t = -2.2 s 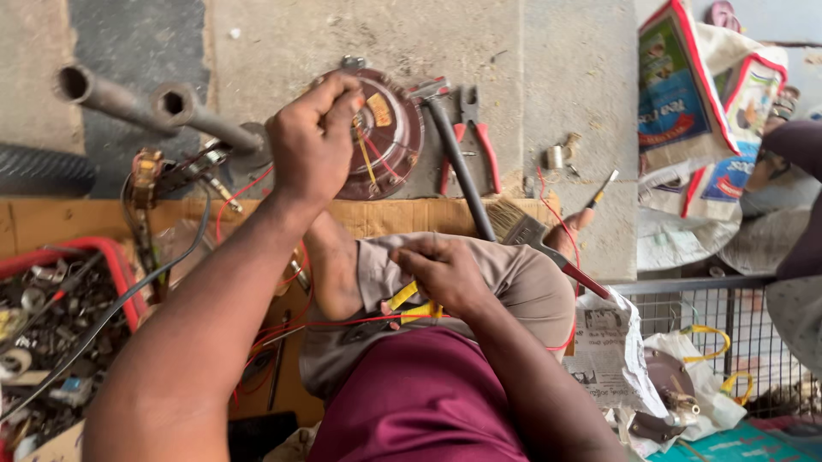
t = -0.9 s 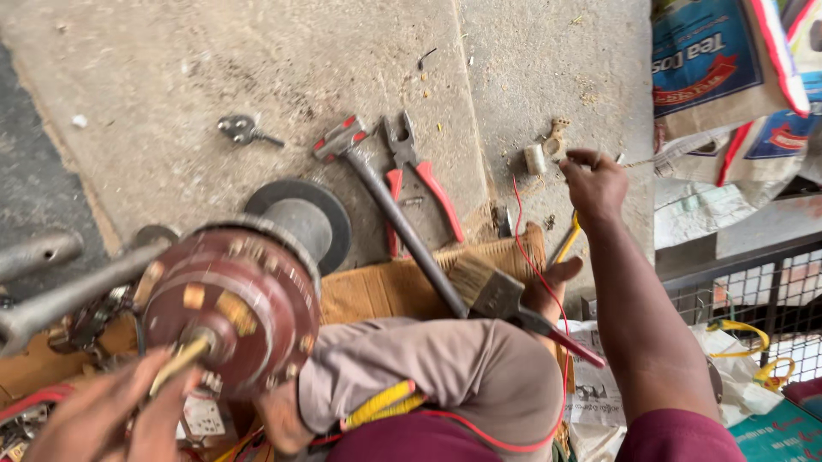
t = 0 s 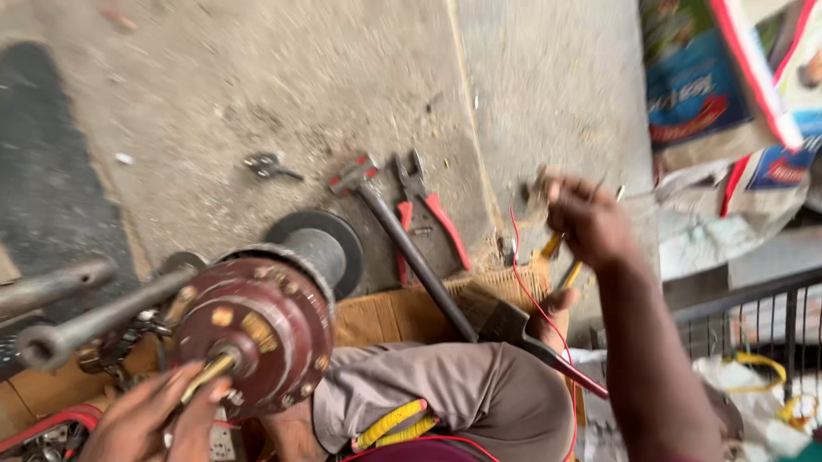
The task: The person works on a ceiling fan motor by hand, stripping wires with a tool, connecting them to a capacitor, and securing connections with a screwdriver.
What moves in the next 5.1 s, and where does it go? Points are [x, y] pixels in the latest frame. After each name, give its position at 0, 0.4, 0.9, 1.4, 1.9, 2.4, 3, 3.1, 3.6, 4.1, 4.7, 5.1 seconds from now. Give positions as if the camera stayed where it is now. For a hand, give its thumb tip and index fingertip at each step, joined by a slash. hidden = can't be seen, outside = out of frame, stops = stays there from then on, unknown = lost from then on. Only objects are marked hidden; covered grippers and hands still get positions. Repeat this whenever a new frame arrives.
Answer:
yellow-handled screwdriver: [565, 231] [554, 388] outside outside outside outside outside outside outside outside [366, 436] [354, 458]
beige plastic capacitor holder: [546, 187] [522, 370] outside outside outside outside [399, 438] [386, 456] [362, 449] [396, 448] [263, 437] [260, 428]
maroon ceiling fan motor: [252, 334] outside outside outside outside outside outside outside outside [256, 460] [271, 421] [268, 414]
left hand: [203, 401]/[191, 386] outside/[505, 394] outside outside outside outside outside/[398, 425] outside/[384, 444] outside outside/[216, 456] outside/[218, 458] [268, 441]/[235, 426]
right hand: [556, 194]/[546, 184] [566, 408]/[552, 396] [559, 435]/[560, 431] outside outside outside/[425, 433] [416, 445]/[411, 412] outside/[388, 426] outside/[369, 433] outside/[405, 433] [288, 418]/[274, 378] [272, 436]/[268, 388]

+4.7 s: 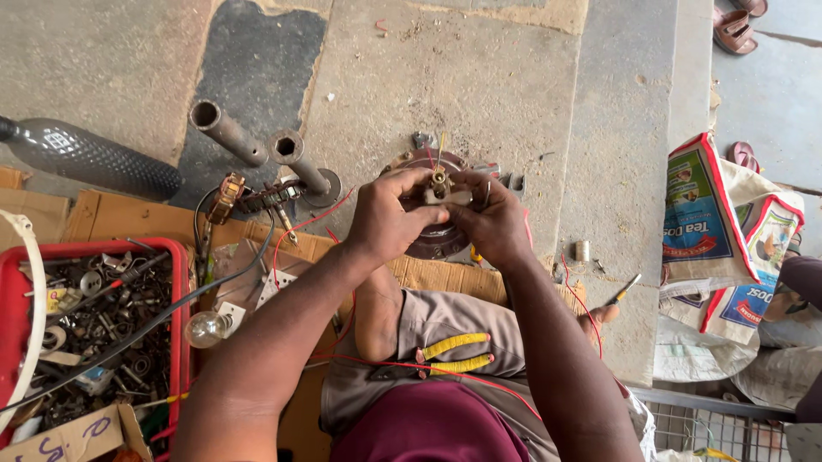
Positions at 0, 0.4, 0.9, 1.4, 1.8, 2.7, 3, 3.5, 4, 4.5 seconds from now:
yellow-handled screwdriver: [477, 250] [474, 248] [472, 252] hidden hidden hidden hidden [459, 188] stops
beige plastic capacitor holder: [444, 194] [446, 188] [444, 179] [433, 176] stops
maroon ceiling fan motor: [434, 205] [432, 202] [430, 197] [446, 191] [475, 195] [468, 203] stops
left hand: [445, 212]/[435, 175] [438, 205]/[429, 184] [438, 203]/[429, 187] [422, 197]/[418, 177] [410, 186]/[407, 171] [412, 191]/[411, 167] [415, 195]/[410, 172] [418, 194]/[415, 172] stops
right hand: [444, 209]/[448, 183] [447, 198]/[460, 171] [449, 196]/[457, 199] [438, 188]/[434, 185] [446, 180]/[444, 166] [427, 189]/[427, 189] [432, 185]/[431, 187] [436, 187]/[428, 191] [440, 188]/[433, 193] [441, 190]/[437, 194]

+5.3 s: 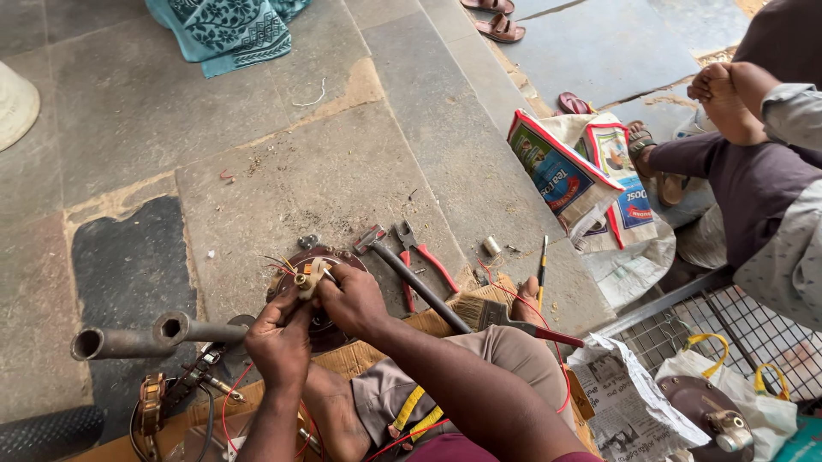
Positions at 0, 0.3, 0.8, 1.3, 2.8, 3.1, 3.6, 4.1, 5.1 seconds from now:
yellow-handled screwdriver: [330, 276] [336, 268] [414, 289] [365, 298] [353, 294] [361, 295] [357, 301] [360, 299] [352, 298]
left hand: [308, 303]/[299, 285] [311, 301]/[300, 286] [322, 290]/[297, 274] [322, 284]/[296, 272] [327, 283]/[304, 272] [328, 284]/[306, 273] [336, 282]/[307, 273] [333, 282]/[305, 272] [327, 284]/[303, 271]
right hand: [322, 281]/[321, 285] [332, 277]/[329, 285] [403, 264]/[403, 259] [373, 303]/[369, 289] [357, 301]/[360, 294] [358, 308]/[362, 294] [364, 312]/[362, 296] [362, 311]/[362, 292] [354, 306]/[359, 297]

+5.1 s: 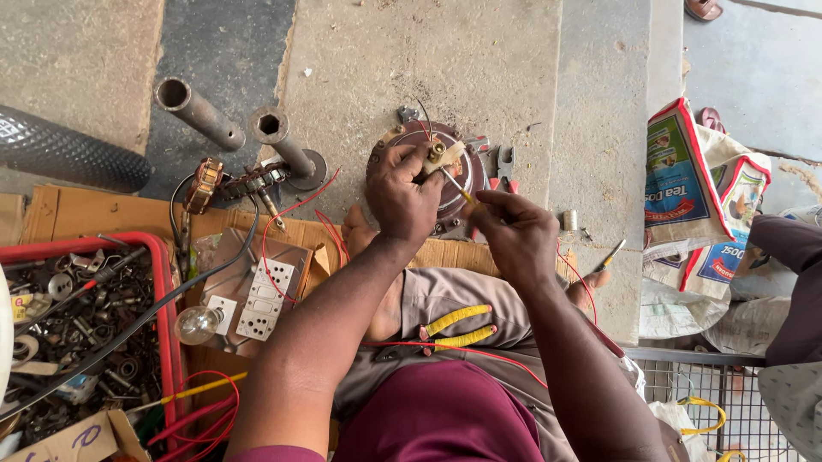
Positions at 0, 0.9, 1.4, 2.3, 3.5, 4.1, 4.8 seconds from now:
yellow-handled screwdriver: [467, 198] [451, 204] [463, 207] [466, 200] [466, 197] [463, 200] [467, 213]
right hand: [469, 207]/[470, 200] [461, 204]/[454, 206] [460, 213]/[459, 204] [478, 209]/[470, 200] [471, 207]/[473, 198] [460, 218]/[463, 201] [472, 200]/[468, 206]

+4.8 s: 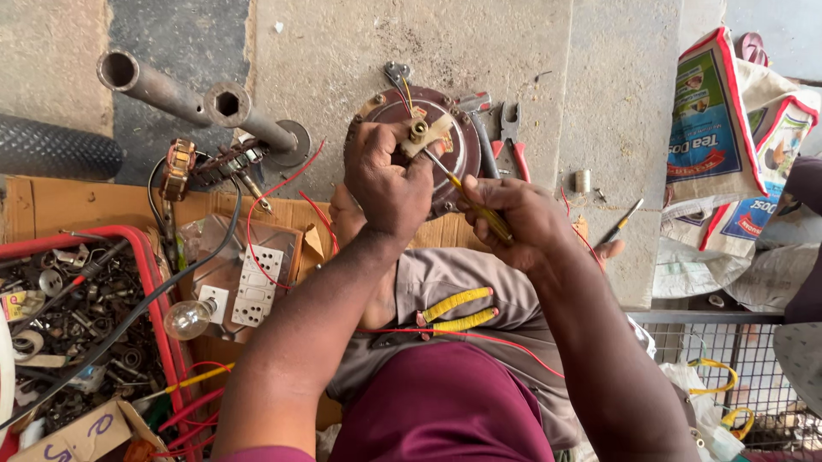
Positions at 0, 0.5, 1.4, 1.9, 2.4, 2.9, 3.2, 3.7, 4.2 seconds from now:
yellow-handled screwdriver: [467, 195] [453, 175] [451, 174] [459, 183] [480, 170] [538, 194] [461, 176] [448, 173] [442, 232]
beige plastic capacitor holder: [428, 135] [423, 132] [422, 128] [420, 132] [423, 115] [406, 124] [413, 128] [415, 127] [399, 97]
maroon ceiling fan motor: [414, 151] [412, 152] [411, 148] [410, 151] [411, 139] [412, 143] [407, 149] [407, 146] [406, 128]
left hand: [438, 144]/[417, 135] [435, 142]/[413, 129] [434, 140]/[413, 131] [431, 135]/[407, 119] [418, 141]/[403, 113] [393, 115]/[396, 99] [402, 121]/[410, 103] [397, 117]/[400, 107] [384, 97]/[391, 86]
right hand: [473, 181]/[469, 186] [456, 194]/[462, 177] [457, 185]/[462, 176] [469, 177]/[462, 176] [480, 187]/[475, 177] [510, 160]/[513, 171] [428, 151]/[421, 157] [416, 149]/[414, 165] [421, 220]/[416, 226]

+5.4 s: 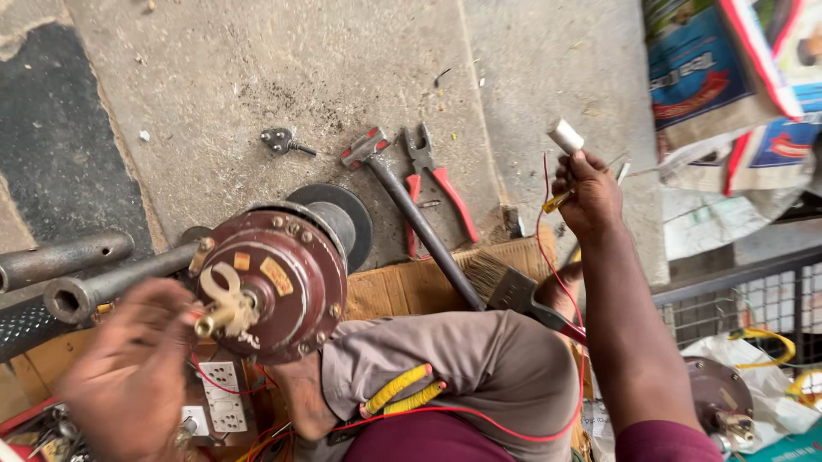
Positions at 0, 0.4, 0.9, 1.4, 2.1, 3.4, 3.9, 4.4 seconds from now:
yellow-handled screwdriver: [572, 195] [532, 222] [310, 372] [377, 371] [460, 369] [378, 430] [376, 414] [423, 280]
white cylindrical capacitor: [565, 136] [524, 142] [249, 311] outside [134, 287] [274, 351] hidden hidden
left hand: [187, 318]/[173, 299] [319, 337]/[318, 315] [230, 328]/[251, 319] outside [30, 334]/[51, 324] [236, 383]/[244, 354] [317, 447]/[329, 420] [324, 452]/[341, 431]
right hand: [576, 156]/[571, 155] [534, 180]/[524, 178] [280, 376]/[304, 390] [379, 376]/[379, 364] [431, 332]/[426, 328] [347, 425]/[342, 403] [359, 429]/[372, 419] [408, 273]/[410, 267]

